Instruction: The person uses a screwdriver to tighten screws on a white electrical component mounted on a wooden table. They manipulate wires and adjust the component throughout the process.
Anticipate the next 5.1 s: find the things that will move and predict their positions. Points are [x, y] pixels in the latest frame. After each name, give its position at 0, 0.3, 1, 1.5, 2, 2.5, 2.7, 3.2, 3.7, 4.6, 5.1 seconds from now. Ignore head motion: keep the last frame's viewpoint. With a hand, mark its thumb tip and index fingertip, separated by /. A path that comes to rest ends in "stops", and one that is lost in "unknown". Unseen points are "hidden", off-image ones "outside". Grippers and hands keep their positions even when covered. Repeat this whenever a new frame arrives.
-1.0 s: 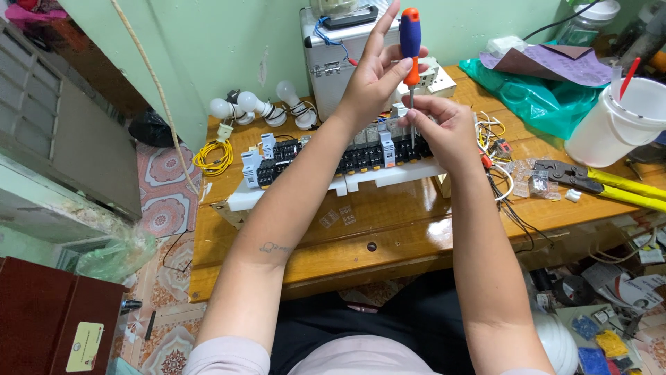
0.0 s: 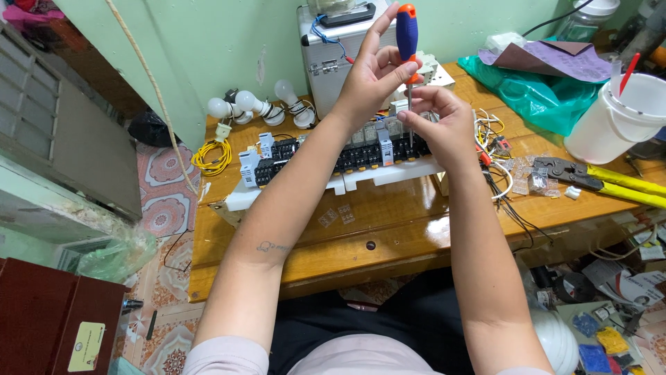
left hand: [416, 65]/[396, 9] [413, 64]/[394, 11] [405, 54]/[382, 3] [415, 61]/[386, 3] [417, 54]/[410, 10] [423, 24]/[412, 28] [442, 25]/[408, 18] [452, 7]/[426, 4] [448, 28]/[441, 15] [457, 44]/[417, 31] [414, 31]/[406, 36]
right hand: [400, 114]/[411, 94] [407, 111]/[409, 84] [431, 109]/[427, 95] [423, 167]/[437, 150] [428, 161]/[446, 153] [431, 158]/[446, 154] stops

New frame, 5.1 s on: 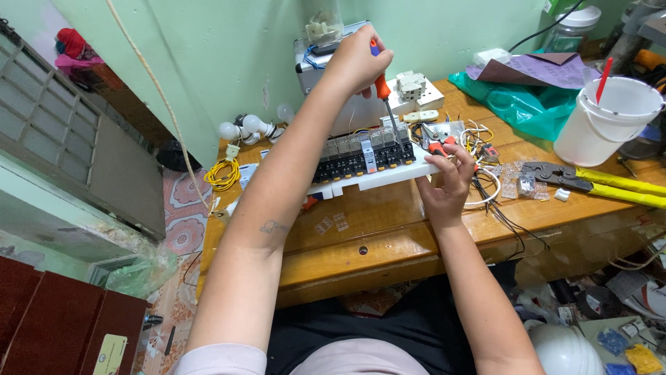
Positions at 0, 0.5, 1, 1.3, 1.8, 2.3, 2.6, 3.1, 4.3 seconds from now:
left hand: [386, 52]/[380, 57] [388, 51]/[385, 26] [389, 58]/[398, 34] [379, 64]/[384, 39] [383, 49]/[379, 37] [377, 55]/[379, 43] [390, 55]/[393, 40] [405, 54]/[399, 46] [404, 43]/[395, 48]

